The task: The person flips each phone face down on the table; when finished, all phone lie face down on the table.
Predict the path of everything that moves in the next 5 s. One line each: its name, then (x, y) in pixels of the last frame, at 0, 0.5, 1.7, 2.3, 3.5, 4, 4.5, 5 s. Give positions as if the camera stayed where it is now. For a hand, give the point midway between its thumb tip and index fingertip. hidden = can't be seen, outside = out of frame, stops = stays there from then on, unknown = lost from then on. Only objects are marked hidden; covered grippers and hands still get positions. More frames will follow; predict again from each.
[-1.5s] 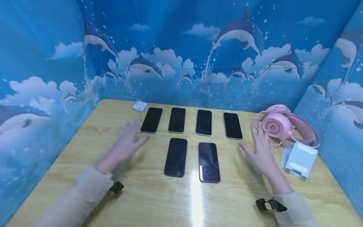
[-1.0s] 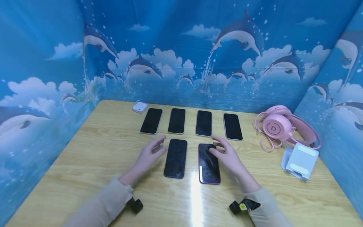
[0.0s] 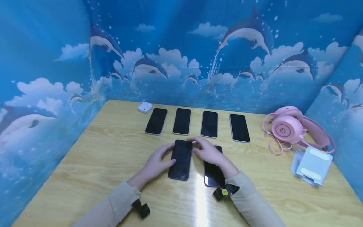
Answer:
left hand: (174, 152) (179, 157) (181, 161) (177, 156) (171, 157) (171, 155) (180, 155) (213, 170)
right hand: (189, 144) (189, 146) (189, 141) (180, 138) (177, 151) (178, 152) (212, 143) (217, 145)

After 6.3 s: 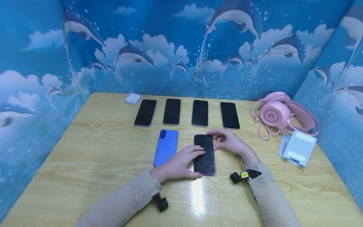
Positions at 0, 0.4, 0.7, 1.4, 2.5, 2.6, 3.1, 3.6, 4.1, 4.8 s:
left hand: (204, 164) (204, 162) (204, 159) (200, 154) (152, 112) (143, 111) (139, 115) stops
right hand: (210, 140) (210, 136) (207, 133) (201, 141) (201, 141) (201, 141) (196, 133) (156, 116) (150, 118) (147, 115)

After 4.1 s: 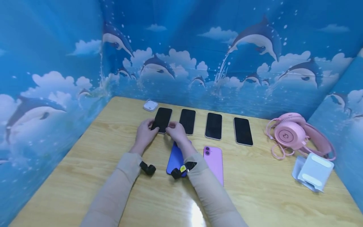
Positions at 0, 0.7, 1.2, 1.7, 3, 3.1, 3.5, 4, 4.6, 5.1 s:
left hand: (155, 123) (157, 124) (155, 118) (150, 117) (155, 124) (155, 124) (155, 124) (156, 123) (179, 124) (180, 126)
right hand: (167, 124) (165, 121) (157, 122) (156, 128) (164, 128) (167, 128) (188, 126) (193, 128) (192, 129) (191, 131)

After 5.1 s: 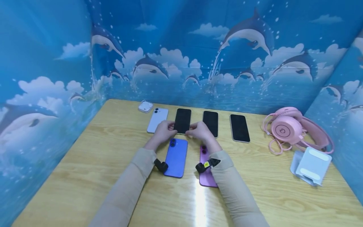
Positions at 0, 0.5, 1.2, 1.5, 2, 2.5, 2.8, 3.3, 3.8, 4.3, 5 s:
pale yellow phone: (182, 121) (182, 122) (182, 122) (182, 120) (180, 118) (176, 118) (174, 118) (176, 120) (179, 123) stops
left hand: (175, 126) (175, 127) (175, 127) (175, 127) (178, 121) (173, 117) (169, 118) (168, 121) (172, 126) (173, 127) (190, 121)
right hand: (187, 130) (189, 127) (189, 127) (188, 124) (181, 120) (176, 126) (176, 130) (180, 130) (184, 131) (186, 129) (214, 126)

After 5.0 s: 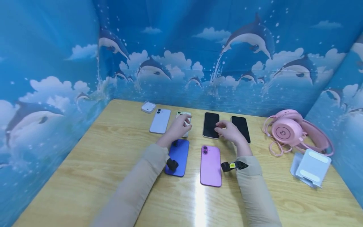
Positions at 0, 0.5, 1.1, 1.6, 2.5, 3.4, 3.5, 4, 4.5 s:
white phone: (211, 125) (211, 125) (211, 125) (212, 127) (208, 123) (203, 122) (203, 123) (207, 125) (208, 128)
left hand: (191, 121) (204, 127) (204, 130) (204, 131) (204, 127) (200, 122) (200, 122) (203, 127) (202, 128)
right hand: (215, 127) (218, 129) (217, 131) (218, 132) (209, 123) (207, 131) (208, 131) (212, 133) (214, 133)

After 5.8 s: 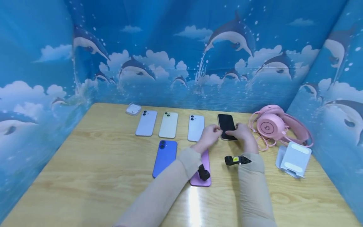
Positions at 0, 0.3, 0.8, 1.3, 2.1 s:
silver-edged phone: (227, 127) (227, 127) (227, 131) (226, 128) (218, 127)
right hand: (230, 129) (229, 131) (232, 135) (230, 127) (219, 127)

